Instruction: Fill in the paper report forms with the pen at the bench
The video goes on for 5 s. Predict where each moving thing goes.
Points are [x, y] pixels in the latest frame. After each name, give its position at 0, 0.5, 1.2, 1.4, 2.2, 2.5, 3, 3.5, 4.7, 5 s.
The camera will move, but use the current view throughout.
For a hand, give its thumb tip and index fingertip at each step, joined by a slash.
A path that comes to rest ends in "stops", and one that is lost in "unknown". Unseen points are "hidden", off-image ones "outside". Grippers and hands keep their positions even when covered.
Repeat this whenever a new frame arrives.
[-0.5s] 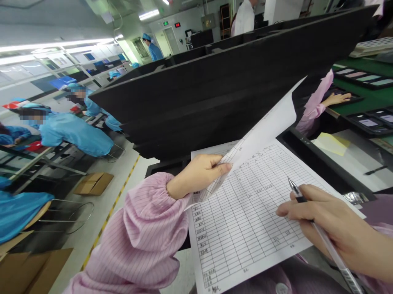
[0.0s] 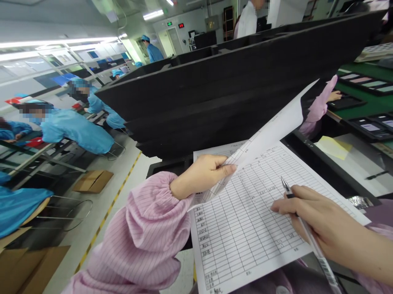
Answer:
clear pen with black grip: [307, 231] [300, 228] [300, 220] stops
right hand: [293, 207]/[276, 211] [290, 210]/[270, 210] [286, 198]/[269, 197] [288, 196]/[269, 194] [290, 196]/[273, 195] [290, 197]/[275, 196] [289, 197]/[272, 194] [289, 197]/[269, 190] [288, 200]/[267, 193] [287, 201]/[268, 194]

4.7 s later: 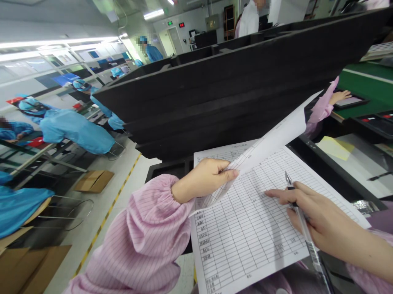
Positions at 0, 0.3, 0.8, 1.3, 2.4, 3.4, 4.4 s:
clear pen with black grip: [305, 228] [305, 228] [305, 226] [350, 245] [358, 275] [371, 272] hidden
white paper report form: [263, 149] [263, 148] [262, 149] [263, 155] [264, 159] [265, 159] [261, 161]
left hand: [243, 173]/[218, 179] [241, 172]/[218, 180] [240, 173]/[219, 181] [241, 177]/[221, 183] [243, 179]/[223, 185] [243, 179]/[223, 185] [243, 179]/[228, 188]
right hand: [290, 205]/[269, 196] [289, 205]/[270, 198] [286, 205]/[270, 198] [377, 263]/[309, 223] [313, 237]/[339, 270] [326, 239]/[362, 274] unknown

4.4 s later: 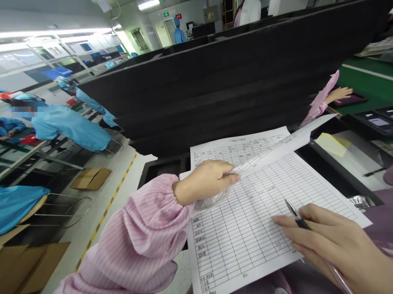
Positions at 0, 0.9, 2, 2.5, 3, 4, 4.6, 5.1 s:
clear pen with black grip: hidden [296, 232] [389, 236] outside outside [335, 188] [340, 191] [340, 192]
white paper report form: [258, 157] [256, 157] [257, 160] [258, 166] [259, 174] [253, 177] stops
left hand: [240, 176]/[224, 185] [240, 176]/[224, 184] [241, 179]/[231, 186] [251, 200]/[245, 186] [259, 220]/[250, 186] [263, 217]/[246, 175] [263, 219]/[245, 174] unknown

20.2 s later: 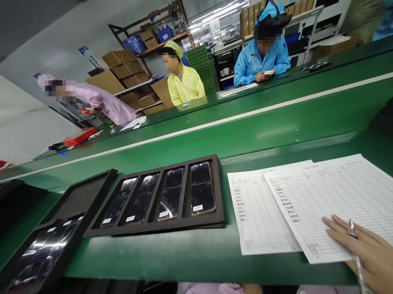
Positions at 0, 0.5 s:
right hand: [350, 248]/[322, 226] [340, 242]/[319, 230]

